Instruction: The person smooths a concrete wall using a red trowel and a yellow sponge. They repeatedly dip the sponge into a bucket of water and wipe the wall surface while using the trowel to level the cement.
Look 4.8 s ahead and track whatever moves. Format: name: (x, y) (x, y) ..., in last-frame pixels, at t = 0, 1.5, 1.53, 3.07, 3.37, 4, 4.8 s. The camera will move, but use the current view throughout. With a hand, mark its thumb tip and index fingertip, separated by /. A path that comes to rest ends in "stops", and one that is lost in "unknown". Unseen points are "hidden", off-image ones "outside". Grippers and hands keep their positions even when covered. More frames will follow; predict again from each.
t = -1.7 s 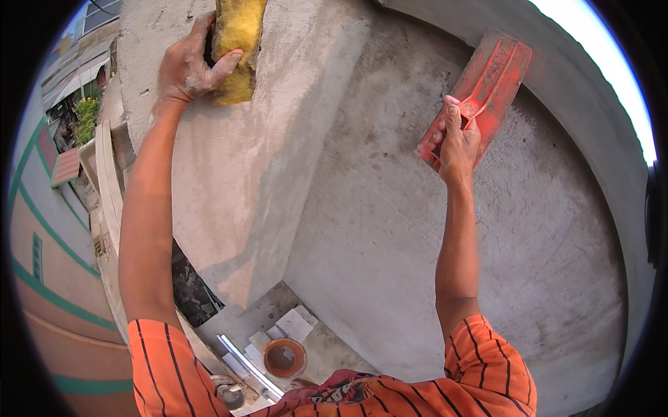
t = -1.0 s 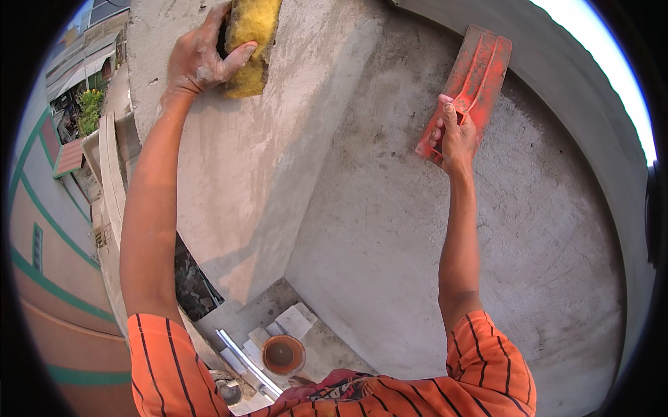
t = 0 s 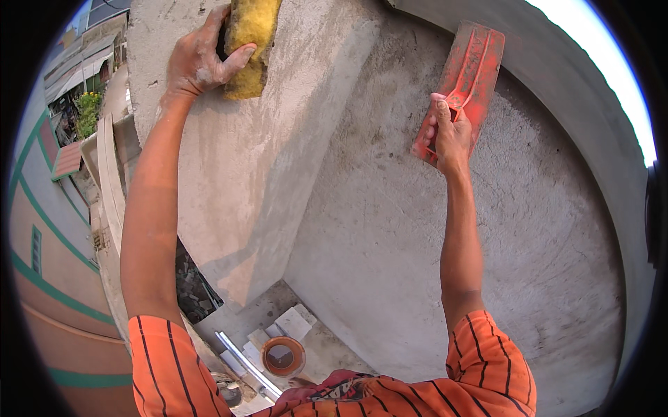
red plastering trowel: (462, 95) (435, 53) (438, 57) (494, 98) (513, 104) (368, 277) (294, 353)
left hand: (247, 44)/(230, 5) (257, 46)/(236, 9) (258, 45)/(238, 8) (253, 44)/(237, 7) (249, 42)/(233, 6) (230, 208)/(200, 173) (250, 404)/(240, 404)
right hand: (446, 100)/(439, 99) (405, 58)/(404, 64) (412, 59)/(410, 65) (476, 101)/(467, 97) (500, 107)/(492, 102) (376, 302)/(377, 298) (291, 361)/(292, 357)

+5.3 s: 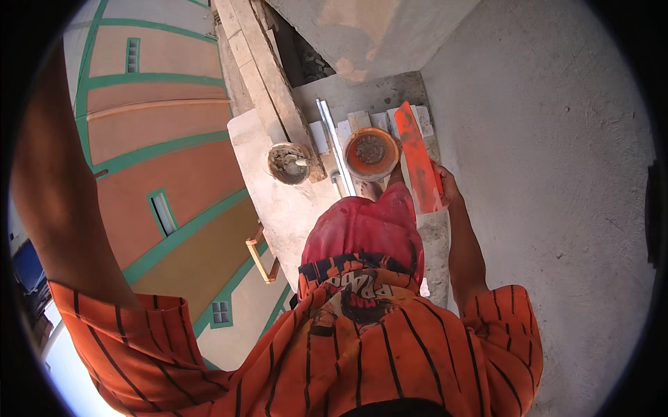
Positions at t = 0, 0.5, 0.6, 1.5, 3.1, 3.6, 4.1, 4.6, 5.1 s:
red plastering trowel: (419, 158) (484, 77) (459, 96) (586, 124) hidden (500, 170) (541, 73) hidden hidden
yellow sponge: hidden (442, 68) (421, 36) hidden hidden hidden hidden hidden hidden
right hand: (436, 159)/(427, 161) (527, 106)/(498, 106) (501, 123)/(481, 129) (598, 188)/(590, 169) unknown

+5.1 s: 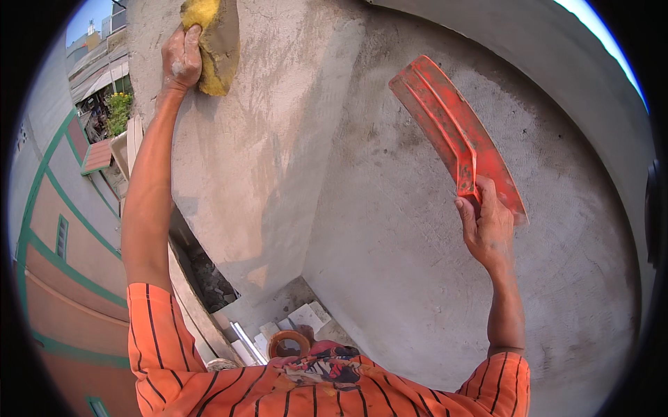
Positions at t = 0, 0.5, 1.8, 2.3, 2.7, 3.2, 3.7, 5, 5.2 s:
red plastering trowel: (462, 138) (500, 61) (382, 221) (505, 89) (544, 92) (604, 219) (443, 68) (378, 172) (417, 93)
yellow sponge: (213, 42) (226, 52) (271, 105) (231, 49) (233, 47) (230, 47) (235, 47) (247, 62) (232, 47)
left hand: (194, 29)/(195, 32) (199, 43)/(205, 27) (242, 93)/(258, 87) (215, 46)/(216, 45) (212, 46)/(216, 43) (210, 46)/(213, 45) (215, 46)/(220, 42) (215, 51)/(231, 50) (211, 41)/(214, 43)
right hand: (460, 199)/(473, 183) (502, 99)/(509, 93) (407, 250)/(401, 255) (499, 127)/(508, 120) (545, 131)/(552, 125) (567, 261)/(568, 254) (416, 80)/(418, 87) (397, 199)/(392, 215) (386, 121)/(386, 129)

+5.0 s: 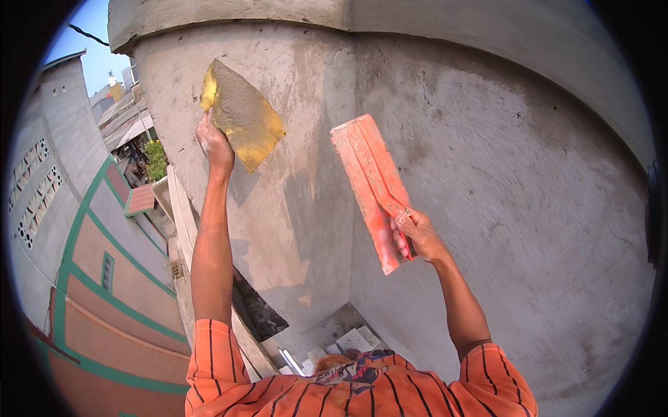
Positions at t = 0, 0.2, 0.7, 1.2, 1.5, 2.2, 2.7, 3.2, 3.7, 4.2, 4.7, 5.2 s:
red plastering trowel: (376, 191) (397, 107) (483, 76) (462, 75) (518, 82) (526, 71) (638, 213) (417, 52) (530, 72) (567, 262) (364, 221) (383, 92)
yellow sponge: (242, 115) (229, 102) (233, 107) (232, 108) (234, 108) (237, 104) (235, 105) (239, 102) (235, 106) (260, 123) (328, 188) (247, 99)
left hand: (213, 111)/(227, 107) (209, 101)/(214, 101) (215, 106)/(219, 103) (214, 108)/(217, 103) (218, 107)/(221, 105) (218, 105)/(221, 103) (216, 106)/(219, 108) (222, 103)/(224, 103) (215, 105)/(218, 104) (230, 117)/(236, 116) (318, 169)/(320, 168) (228, 98)/(232, 96)
right hand: (398, 213)/(398, 229) (373, 141)/(378, 148) (463, 80)/(460, 93) (436, 89)/(438, 99) (482, 112)/(497, 117) (526, 115)/(538, 108) (621, 245)/(632, 228) (427, 76)/(424, 58) (535, 110)/(540, 85) (533, 300)/(529, 305) (383, 249)/(390, 262) (363, 115)/(368, 120)

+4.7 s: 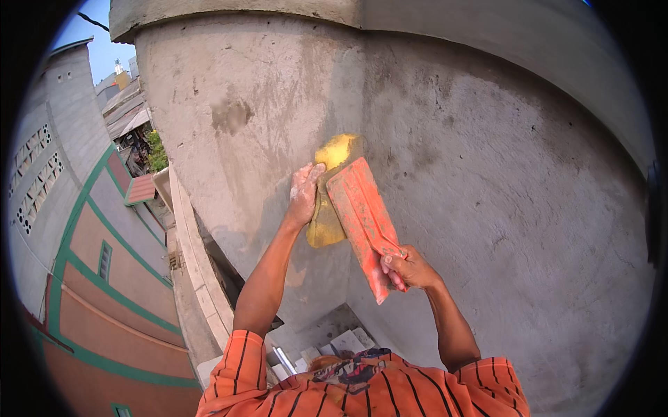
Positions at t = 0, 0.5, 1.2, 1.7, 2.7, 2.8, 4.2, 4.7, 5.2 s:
red plastering trowel: (366, 226) (393, 93) (443, 71) (565, 133) (451, 50) (458, 49) (368, 205) (398, 114) (464, 87)
yellow sponge: (331, 191) (251, 94) (248, 96) (251, 94) (250, 94) (251, 93) (245, 148) (215, 124) (228, 116)
left hand: (321, 171)/(323, 169) (230, 92)/(234, 90) (231, 94)/(233, 93) (231, 93)/(234, 92) (231, 92)/(233, 91) (230, 92)/(232, 92) (234, 146)/(233, 133) (195, 123)/(201, 117) (206, 118)/(209, 113)
right hand: (384, 256)/(390, 270) (371, 116)/(376, 121) (410, 78)/(411, 89) (551, 120)/(536, 120) (447, 86)/(461, 81) (455, 86)/(470, 82) (382, 239)/(382, 223) (384, 146)/(383, 141) (465, 130)/(474, 113)

